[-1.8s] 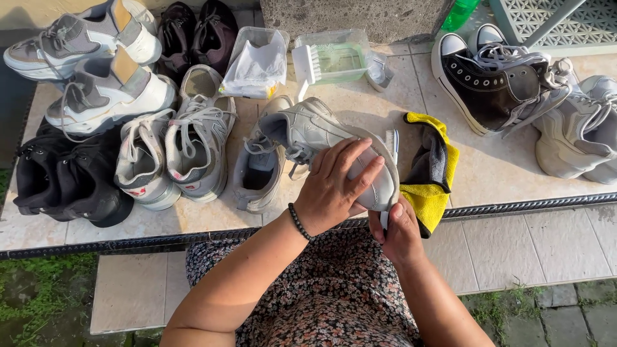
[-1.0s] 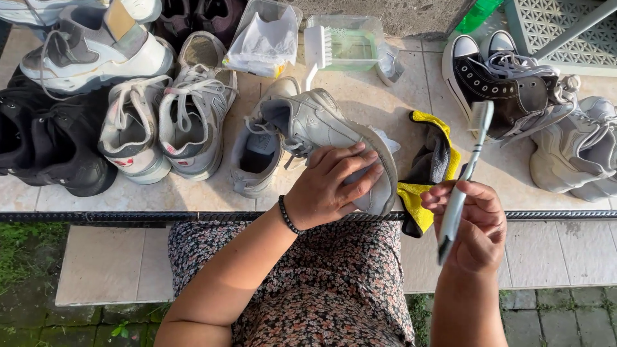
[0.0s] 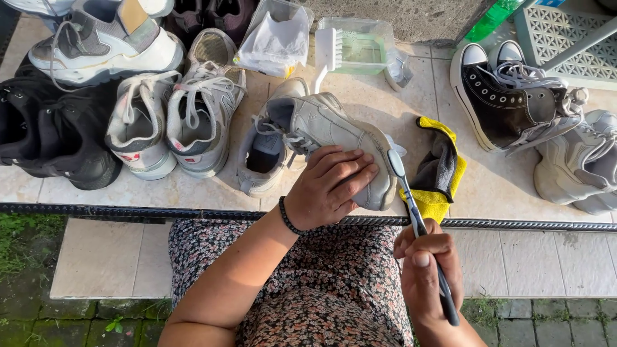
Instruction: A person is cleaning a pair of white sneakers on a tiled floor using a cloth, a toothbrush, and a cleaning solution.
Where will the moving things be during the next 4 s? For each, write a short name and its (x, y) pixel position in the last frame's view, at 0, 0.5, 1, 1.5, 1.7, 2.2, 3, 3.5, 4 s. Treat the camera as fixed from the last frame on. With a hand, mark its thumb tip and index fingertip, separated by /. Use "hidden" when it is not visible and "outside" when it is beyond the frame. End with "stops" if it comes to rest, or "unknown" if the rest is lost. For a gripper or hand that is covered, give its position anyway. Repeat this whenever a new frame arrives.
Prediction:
white sneaker: (334, 143) (334, 142) (340, 139) (337, 138) (341, 144) (353, 161) (347, 150) stops
toothbrush: (421, 231) (420, 217) (429, 201) (450, 180) (423, 151) (400, 149) (377, 174) (387, 175) (401, 177)
left hand: (361, 205)/(378, 169) (365, 197)/(375, 170) (365, 196)/(368, 165) (364, 194)/(360, 157) (366, 203)/(367, 168) (346, 210)/(359, 159) (343, 191)/(332, 157) (338, 185)/(326, 156) (338, 190)/(327, 164)
right hand: (420, 255)/(412, 261) (422, 241)/(413, 249) (435, 218)/(413, 215) (456, 185)/(444, 170) (454, 135)/(423, 141) (413, 134)/(403, 137) (385, 165)/(383, 167) (395, 168)/(395, 171) (408, 171)/(407, 173)

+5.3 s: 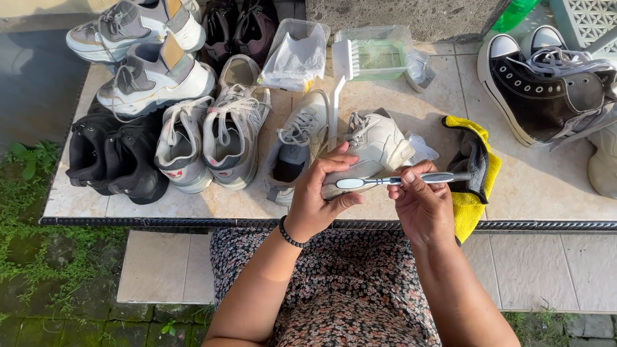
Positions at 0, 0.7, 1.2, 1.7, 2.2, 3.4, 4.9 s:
toothbrush: (401, 180) (410, 174) (411, 180) (416, 178) (422, 175) (416, 180) (410, 187)
left hand: (367, 195)/(351, 171) (378, 201)/(357, 176) (376, 204)/(354, 175) (378, 208)/(354, 176) (376, 208)/(352, 175) (376, 206)/(352, 173) (370, 200)/(347, 170)
right hand: (409, 174)/(410, 175) (416, 165)/(419, 168) (415, 171)/(419, 172) (419, 169)/(424, 171) (428, 165)/(431, 168) (417, 172)/(423, 175) (418, 179)/(422, 179)

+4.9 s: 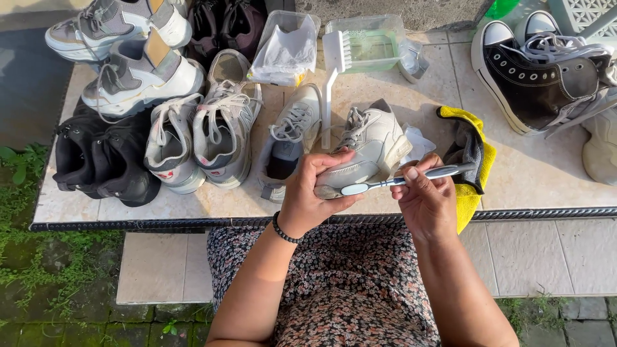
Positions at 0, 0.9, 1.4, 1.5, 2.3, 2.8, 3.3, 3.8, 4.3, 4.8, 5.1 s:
toothbrush: (405, 179) (408, 178) (413, 174) (424, 171) (423, 171) (421, 169) (407, 177) (410, 179) (424, 171) (412, 175) (422, 164)
left hand: (365, 195)/(340, 165) (359, 194)/(332, 164) (359, 195)/(332, 166) (356, 192)/(329, 164) (357, 192)/(332, 164) (361, 192)/(335, 163) (364, 191)/(340, 165) (371, 196)/(347, 166) (361, 200)/(336, 171) (359, 200)/(333, 170) (348, 197)/(320, 169)
right hand: (412, 171)/(417, 171) (414, 171)/(418, 171) (419, 165)/(423, 165) (429, 162)/(432, 164) (430, 161)/(434, 162) (428, 160)/(431, 163) (414, 169)/(419, 169) (416, 170)/(420, 170) (431, 163)/(433, 164) (418, 167)/(421, 169) (429, 157)/(429, 159)

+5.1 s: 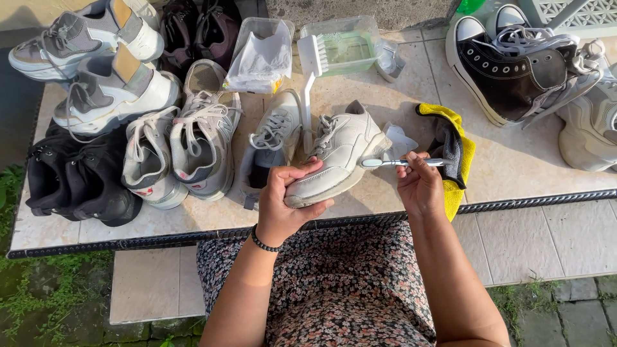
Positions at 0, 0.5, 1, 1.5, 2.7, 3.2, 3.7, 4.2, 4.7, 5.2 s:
toothbrush: (408, 163) (389, 177) (398, 164) (506, 136) (405, 160) (389, 153) (380, 174) (418, 150) (389, 148) (392, 177)
crumpled white tissue: (399, 142) (399, 142) (399, 142) (399, 142) (375, 150) (359, 154) (346, 180) (391, 140) (363, 168) (369, 180)
left hand: (334, 202)/(304, 177) (331, 204)/(301, 178) (329, 203)/(298, 178) (345, 191)/(313, 177) (347, 200)/(316, 185) (346, 199)/(320, 187) (350, 199)/(327, 187) (349, 200)/(326, 186) (346, 199)/(321, 187) (356, 200)/(333, 187)
right hand: (414, 156)/(415, 158) (395, 168)/(398, 170) (402, 156)/(405, 158) (532, 101)/(503, 115) (381, 153)/(383, 155) (366, 159)/(368, 158) (354, 181)/(357, 182) (399, 146)/(398, 140) (365, 157)/(373, 150) (367, 181)/(370, 176)

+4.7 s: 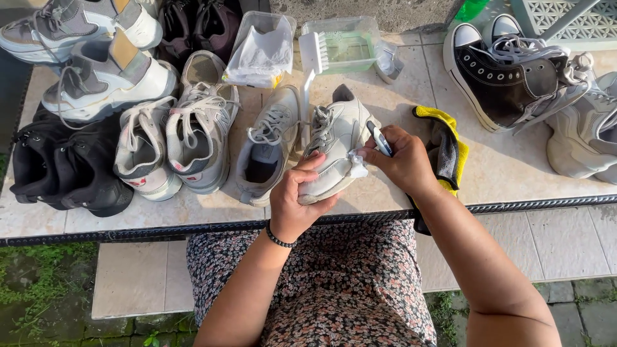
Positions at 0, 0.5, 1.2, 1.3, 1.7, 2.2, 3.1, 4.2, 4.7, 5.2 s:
white sneaker: (335, 147) (344, 146) (343, 143) (342, 143) (341, 144) (341, 145) (347, 148) (356, 151) (344, 148) (345, 148)
toothbrush: (384, 145) (386, 173) (342, 204) (332, 208) (377, 171) (377, 165) (410, 146) (440, 139) (441, 143) (415, 68)
crumpled white tissue: (358, 164) (363, 175) (323, 198) (314, 199) (354, 172) (354, 170) (393, 134) stops
left hand: (340, 193)/(316, 180) (350, 194)/(328, 180) (340, 181)/(325, 174) (340, 184)/(323, 172) (347, 188)/(323, 178) (340, 194)/(319, 182) (337, 203)/(326, 195) (369, 158)/(371, 136) (340, 127)/(345, 126) (364, 156)/(360, 134)
right hand: (360, 152)/(368, 146) (361, 175)/(364, 171) (323, 197)/(328, 200) (317, 199)/(320, 201) (353, 174)/(356, 170) (351, 172)/(354, 168) (403, 124)/(403, 124) (451, 123)/(440, 121) (455, 133)/(450, 135) (435, 73)/(431, 69)

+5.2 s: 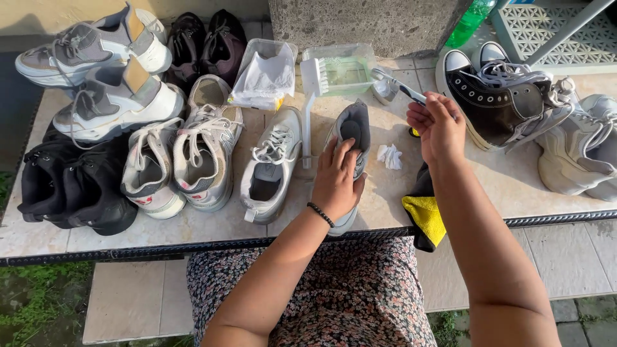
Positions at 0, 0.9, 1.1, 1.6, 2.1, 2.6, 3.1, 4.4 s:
white sneaker: (345, 167) (343, 170) (343, 170) (344, 171) (344, 170) (343, 169) (341, 165) (330, 167)
toothbrush: (410, 93) (362, 82) (361, 75) (357, 79) (370, 82) (361, 79) (363, 91) (372, 173)
left hand: (364, 175)/(359, 154) (361, 177)/(357, 157) (361, 178)/(357, 159) (361, 177)/(357, 161) (362, 179)/(356, 163) (363, 177)/(356, 163) (343, 163)/(338, 162) (317, 148)/(314, 130)
right hand: (429, 97)/(425, 93) (367, 93)/(371, 86) (372, 86)/(373, 80) (368, 88)/(367, 82) (381, 102)/(384, 97) (371, 89)/(372, 84) (376, 106)/(378, 100) (381, 196)/(376, 188)

